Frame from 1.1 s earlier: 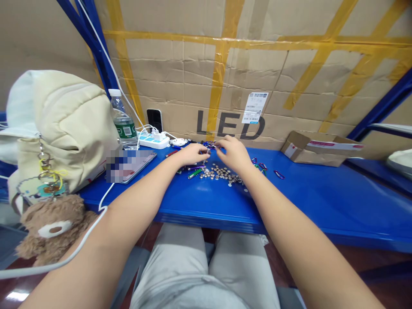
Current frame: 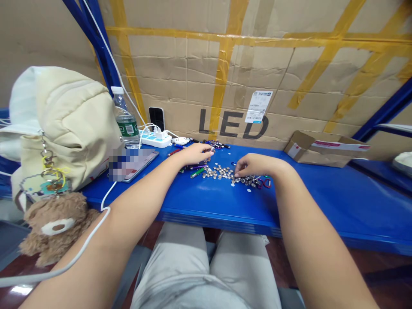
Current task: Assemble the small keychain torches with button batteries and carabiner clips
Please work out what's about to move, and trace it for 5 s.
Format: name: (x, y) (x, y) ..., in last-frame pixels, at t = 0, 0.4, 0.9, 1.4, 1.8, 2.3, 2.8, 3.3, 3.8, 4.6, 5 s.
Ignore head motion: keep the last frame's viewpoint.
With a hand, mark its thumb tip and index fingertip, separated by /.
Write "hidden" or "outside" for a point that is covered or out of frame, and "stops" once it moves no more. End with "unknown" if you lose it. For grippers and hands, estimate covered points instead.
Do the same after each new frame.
silver keychain torch: (207, 150) (211, 152) (214, 151) (220, 149) (217, 150) (215, 149) (215, 151) (209, 152) (209, 153) (216, 150) (216, 150)
dark carabiner clip with cap: (239, 175) (230, 149) (223, 150) (229, 150) (226, 149) (224, 148) (224, 148) hidden hidden hidden hidden
silver carabiner clip with cap: hidden hidden hidden hidden hidden hidden hidden hidden (246, 167) (224, 145) (223, 146)
left hand: (214, 153)/(212, 157) (219, 156)/(218, 160) (220, 153)/(221, 155) (224, 153)/(226, 150) (223, 152)/(225, 149) (222, 152)/(222, 152) (222, 154)/(222, 153) (216, 142)/(220, 149) (217, 146)/(219, 151) (225, 151)/(222, 158) (223, 148)/(224, 154)
right hand: (238, 177)/(238, 177) (227, 148)/(228, 150) (223, 148)/(225, 158) (227, 149)/(230, 156) (224, 144)/(229, 157) (225, 149)/(227, 154) (225, 150)/(225, 158) (246, 140)/(243, 150) (245, 169)/(246, 169) (227, 146)/(229, 149) (228, 148)/(228, 150)

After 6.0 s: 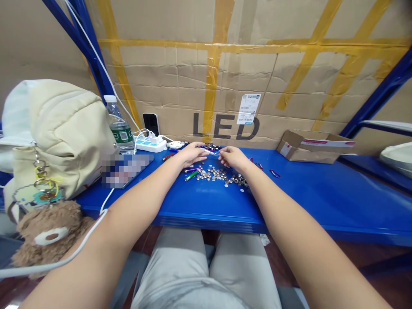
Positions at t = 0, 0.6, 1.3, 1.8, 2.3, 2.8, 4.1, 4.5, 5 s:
red keychain torch: hidden hidden (189, 161) (194, 161) (206, 154) stops
left hand: (206, 151)/(206, 144) (183, 158)/(183, 158) (189, 164)/(189, 161) (194, 164)/(196, 163) (210, 160)/(212, 160) (209, 158)/(211, 156) stops
right hand: (220, 153)/(219, 152) (219, 166)/(217, 164) (224, 172)/(220, 173) (220, 163)/(217, 163) (218, 156)/(213, 153) (220, 154)/(215, 151) (216, 167)/(214, 170) (217, 153)/(216, 153) (216, 154)/(213, 155)

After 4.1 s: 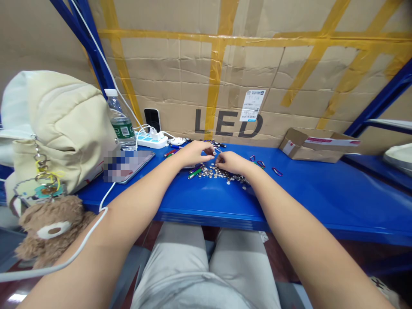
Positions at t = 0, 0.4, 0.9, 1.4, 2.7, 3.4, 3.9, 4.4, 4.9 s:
red keychain torch: (207, 152) (207, 152) (208, 150) (206, 148) (206, 152) (207, 151) (207, 149) (204, 145) (202, 144)
left hand: (211, 157)/(214, 154) (212, 158)/(214, 156) (213, 155)/(215, 153) (210, 153)/(212, 150) (210, 156)/(213, 154) (211, 156)/(214, 154) (213, 155)/(216, 153) (209, 150)/(212, 145) (206, 149)/(210, 143)
right hand: (218, 164)/(216, 167) (220, 149)/(219, 150) (219, 151)/(215, 151) (220, 157)/(217, 156) (216, 166)/(212, 165) (217, 149)/(218, 148) (218, 150)/(215, 152) (236, 145)/(235, 147) (243, 171)/(244, 170)

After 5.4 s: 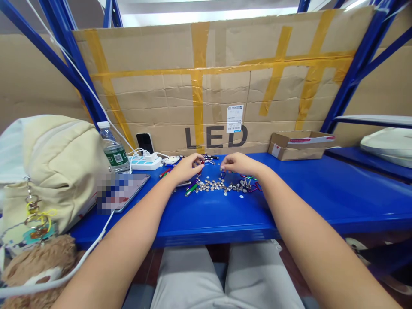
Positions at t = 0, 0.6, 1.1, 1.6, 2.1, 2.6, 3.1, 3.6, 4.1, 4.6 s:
red keychain torch: (198, 162) (203, 163) (206, 158) (196, 158) (198, 161) (201, 161) (209, 163) (201, 157) (202, 160) (203, 161)
purple carabiner clip with cap: (223, 171) (212, 161) (213, 160) (253, 170) hidden hidden hidden hidden hidden hidden
pink carabiner clip with cap: hidden hidden hidden hidden (257, 170) (228, 157) (219, 166) (212, 158) stops
left hand: (203, 166)/(205, 161) (210, 166)/(212, 164) (207, 163)/(211, 160) (200, 159)/(202, 157) (202, 162)/(205, 160) (204, 162)/(208, 159) (216, 166)/(217, 161) (209, 157)/(208, 155) (209, 163)/(209, 160) (208, 165)/(210, 162)
right hand: (222, 168)/(222, 170) (212, 160)/(213, 163) (209, 159)/(213, 162) (254, 169)/(260, 171) (255, 172)/(260, 174) (229, 156)/(234, 164) (215, 165)/(224, 170) (215, 154)/(218, 165) (213, 162)/(214, 167) (210, 160)/(216, 166)

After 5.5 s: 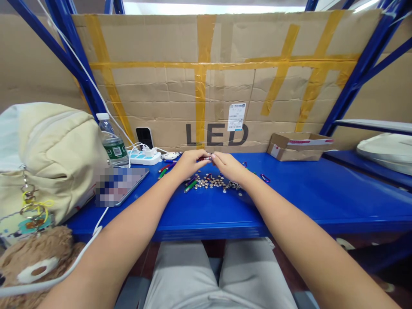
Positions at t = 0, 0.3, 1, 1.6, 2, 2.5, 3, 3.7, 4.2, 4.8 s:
red keychain torch: (203, 158) (203, 158) (204, 167) (203, 171) (201, 168) (200, 161) (200, 158) (204, 159) (198, 160) hidden
left hand: (209, 161)/(211, 159) (209, 161)/(212, 159) (212, 171)/(203, 173) (205, 175)/(203, 178) (204, 172)/(202, 175) (207, 165)/(201, 170) (209, 158)/(203, 165) (211, 161)/(210, 166) (203, 161)/(204, 161) (188, 169)/(188, 168)
right hand: (212, 155)/(214, 164) (211, 158)/(211, 163) (215, 157)/(218, 166) (212, 175)/(208, 175) (211, 172)/(210, 174) (208, 169)/(208, 168) (207, 167)/(210, 165) (211, 160)/(211, 162) (216, 152)/(218, 159) (213, 166)/(211, 168)

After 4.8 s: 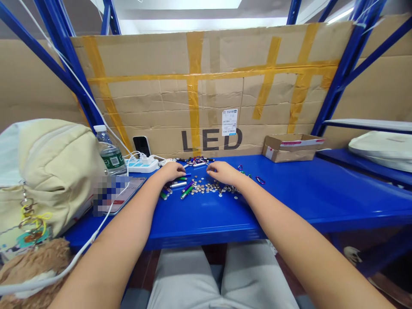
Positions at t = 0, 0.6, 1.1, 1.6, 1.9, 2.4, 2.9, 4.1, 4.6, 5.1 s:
blue-purple keychain torch: (182, 171) (186, 169) (193, 169) (191, 164) (190, 164) (190, 164) (192, 165) (194, 168) (191, 166) (191, 166)
left hand: (185, 175)/(185, 174) (189, 174)/(190, 171) (196, 176)/(199, 172) (194, 169)/(197, 165) (193, 168)/(196, 164) (193, 168)/(195, 165) (194, 169)/(195, 166) (195, 175)/(196, 172) (191, 169)/(195, 166) (192, 171)/(195, 168)
right hand: (209, 171)/(207, 173) (199, 181)/(199, 181) (199, 168)/(198, 168) (202, 170)/(200, 165) (198, 175)/(195, 171) (199, 169)/(195, 162) (202, 166)/(201, 159) (201, 167)/(198, 167) (203, 167)/(200, 165) (199, 180)/(195, 181)

